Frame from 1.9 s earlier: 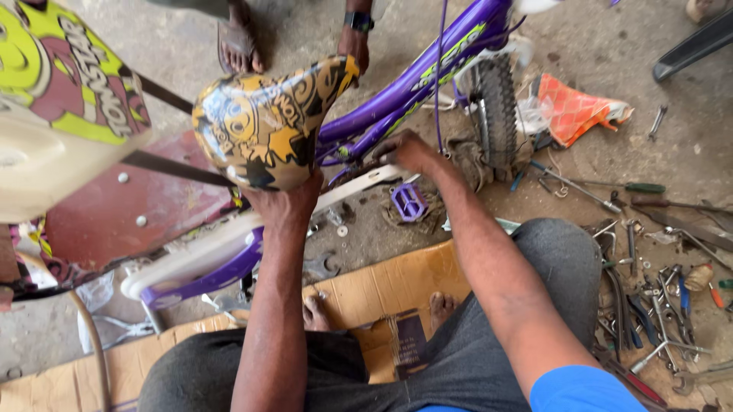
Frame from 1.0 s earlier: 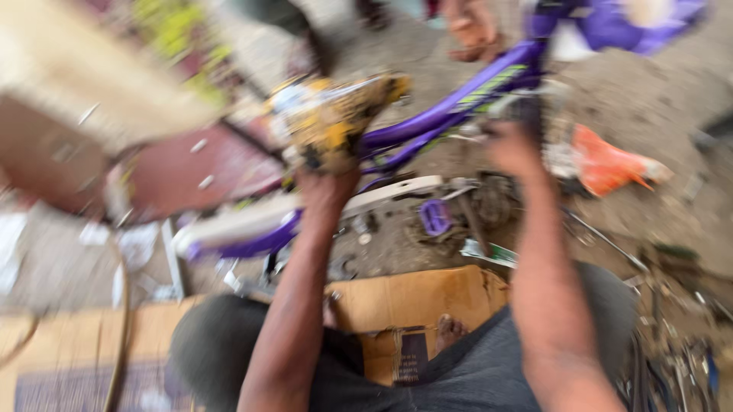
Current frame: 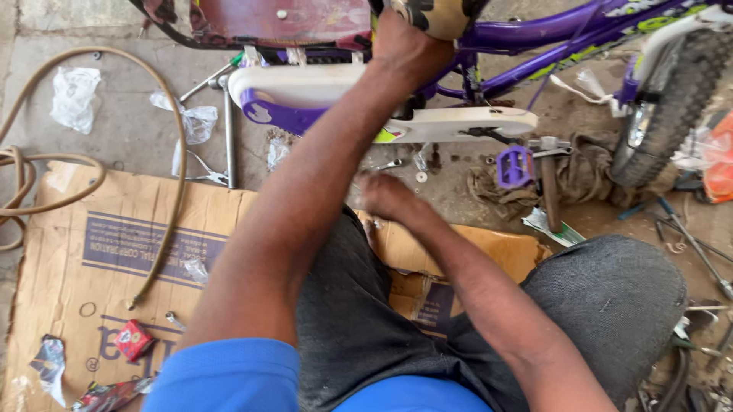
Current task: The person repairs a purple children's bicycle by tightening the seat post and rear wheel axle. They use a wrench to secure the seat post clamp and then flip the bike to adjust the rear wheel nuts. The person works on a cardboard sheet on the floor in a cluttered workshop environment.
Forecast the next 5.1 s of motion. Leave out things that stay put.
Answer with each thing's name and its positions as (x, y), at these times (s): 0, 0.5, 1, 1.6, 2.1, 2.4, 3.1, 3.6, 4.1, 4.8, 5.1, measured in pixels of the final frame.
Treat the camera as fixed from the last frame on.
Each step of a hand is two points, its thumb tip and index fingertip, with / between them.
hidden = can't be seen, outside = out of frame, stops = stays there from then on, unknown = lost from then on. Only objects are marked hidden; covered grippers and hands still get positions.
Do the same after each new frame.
purple children's bicycle: (460, 51) (476, 59) (467, 31) (466, 47) (472, 45) (471, 45) (477, 42) (469, 46) (466, 44) (465, 45) (470, 40)
left hand: (454, 23)/(455, 15) (473, 33)/(469, 27) (452, 5)/outside (453, 32)/(454, 11) (454, 36)/(460, 11) (453, 40)/(462, 12) (446, 45)/(459, 22) (447, 35)/(457, 18) stops
right hand: (356, 198)/(350, 173) (309, 205)/(310, 193) (401, 201)/(405, 197) (528, 97)/(529, 89) (512, 106)/(503, 92) (515, 100)/(508, 90) (526, 100)/(512, 90) (501, 88)/(502, 97) (506, 90)/(501, 100) (517, 86)/(508, 108) (524, 93)/(514, 101)

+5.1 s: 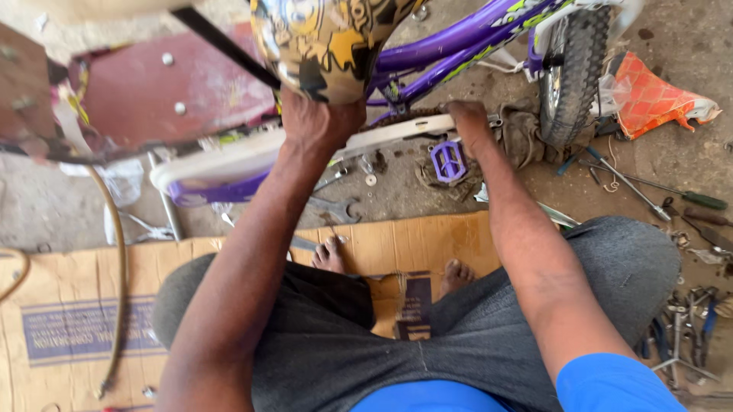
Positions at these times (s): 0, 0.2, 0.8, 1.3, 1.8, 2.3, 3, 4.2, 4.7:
purple children's bicycle: (378, 69) (376, 72) (383, 82) (380, 80) (379, 83) (376, 82) (374, 82) (382, 77) (381, 73)
left hand: (348, 72)/(349, 59) (351, 74)/(352, 49) (358, 92)/(356, 67) (358, 91)/(357, 66) (353, 91)/(361, 62) (350, 88)/(354, 58) (346, 87)/(351, 57) (357, 81)/(357, 52) (357, 112)/(351, 92)
right hand: (447, 104)/(440, 111) (440, 108)/(442, 110) (432, 127)/(429, 127) (446, 118)/(440, 118) (439, 134)/(433, 123) (433, 130)/(429, 120) (432, 130)/(429, 120) (446, 144)/(440, 121) (438, 136)/(441, 118)

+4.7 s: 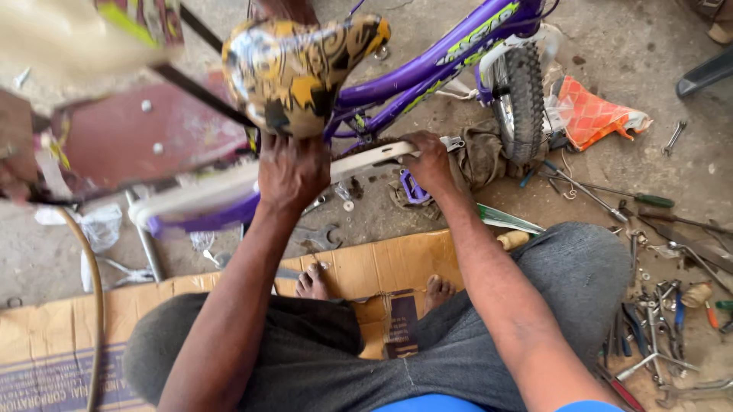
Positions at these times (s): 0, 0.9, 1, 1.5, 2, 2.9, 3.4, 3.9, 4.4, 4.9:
purple children's bicycle: (344, 109) (337, 116) (340, 121) (339, 122) (335, 115) (323, 115) (334, 116) (328, 118) (325, 107) (337, 106)
left hand: (323, 146)/(316, 129) (320, 135)/(324, 122) (321, 136)/(324, 127) (311, 121)/(305, 100) (307, 110)/(302, 89) (307, 104)/(297, 86) (316, 103)/(300, 76) (306, 89)/(291, 78) (296, 71)/(290, 58) (305, 87)/(290, 65)
right hand: (405, 159)/(406, 142) (440, 115)/(442, 98) (422, 142)/(432, 124) (403, 195)/(418, 179) (404, 196)/(419, 181) (428, 138)/(437, 126) (397, 191)/(402, 189) (406, 188)/(418, 180) (403, 187)/(420, 178) (402, 182)/(422, 170)

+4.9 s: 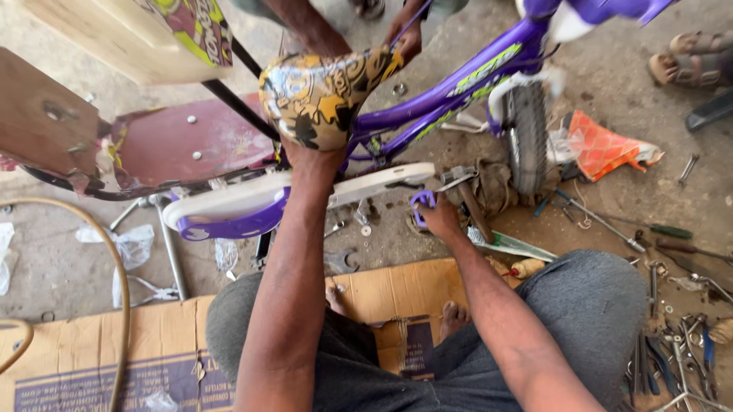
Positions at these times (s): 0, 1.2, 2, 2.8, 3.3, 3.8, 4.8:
left hand: (338, 108)/(326, 87) (348, 128)/(341, 100) (340, 123)/(341, 97) (343, 127)/(345, 103) (340, 131)/(343, 106) (342, 126)/(340, 105) (353, 118)/(341, 97)
right hand: (414, 204)/(432, 193) (477, 170)/(433, 162) (712, 155)/(662, 113) (576, 148)/(524, 115) (571, 142)/(517, 109) (632, 135)/(570, 87) (424, 189)/(441, 175)

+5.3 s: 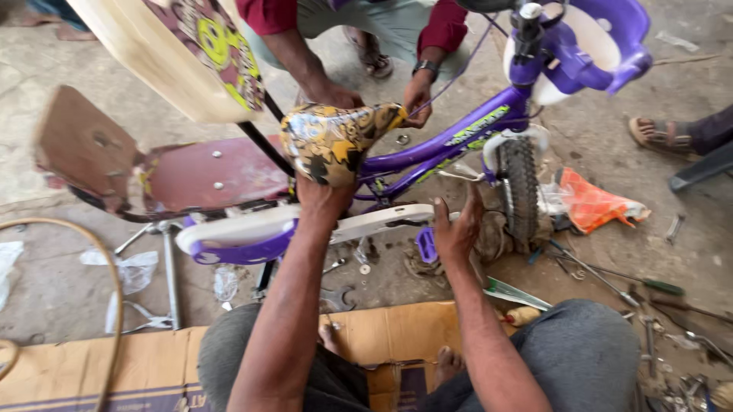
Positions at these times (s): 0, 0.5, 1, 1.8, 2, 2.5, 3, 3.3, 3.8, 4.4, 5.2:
purple children's bicycle: (364, 172) (363, 170) (357, 178) (361, 185) (360, 184) (358, 181) (361, 182) (371, 180) (368, 190) stops
left hand: (354, 158)/(348, 141) (353, 153)/(346, 137) (331, 147)/(330, 134) (344, 168)/(338, 152) (346, 172)/(341, 158) (341, 176)/(338, 160) (337, 189)/(343, 165) (366, 224)/(365, 200) (381, 246)/(379, 237) (387, 249)/(379, 236) (389, 248)/(381, 236)
right hand: (442, 204)/(465, 190) (425, 225)/(439, 216) (415, 252)/(423, 245) (416, 255)/(423, 249) (416, 250)/(425, 245) (408, 220)/(433, 198) (419, 237)/(432, 217) (428, 215)/(427, 204) (418, 214)/(415, 212) (413, 222)/(406, 214) (419, 219)/(410, 213)

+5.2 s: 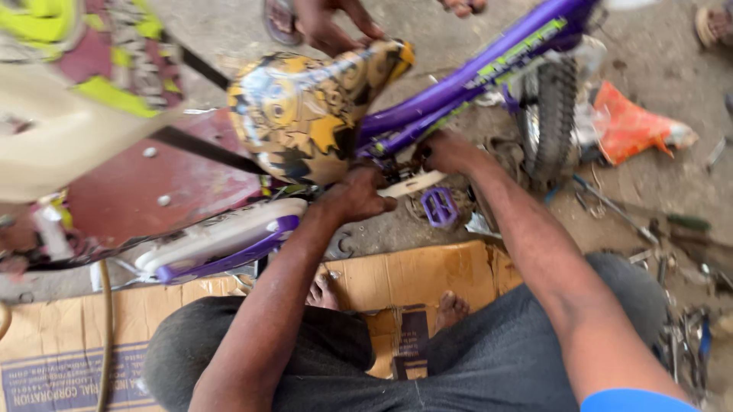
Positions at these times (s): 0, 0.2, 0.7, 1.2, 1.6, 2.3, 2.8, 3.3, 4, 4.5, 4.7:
purple children's bicycle: (366, 132) (368, 129) (367, 135) (382, 137) (374, 133) (386, 140) (382, 137) (377, 130) (379, 129) (382, 128) (408, 99)
left hand: (391, 205)/(381, 190) (390, 206)/(380, 192) (385, 214)/(380, 197) (388, 218)/(380, 196) (387, 216)/(382, 193) (386, 221)/(382, 199) (384, 206)/(383, 185) (373, 211)/(367, 187) (372, 218)/(366, 199) (419, 228)/(422, 222) (435, 165)/(436, 139)
right hand: (426, 164)/(415, 157) (431, 166)/(417, 155) (419, 176)/(409, 166) (422, 181)/(413, 165) (427, 171)/(417, 162) (420, 178)/(414, 168) (412, 173)/(401, 163) (411, 169)/(402, 159) (409, 162)/(403, 153) (409, 174)/(409, 153) (459, 134)/(460, 125)

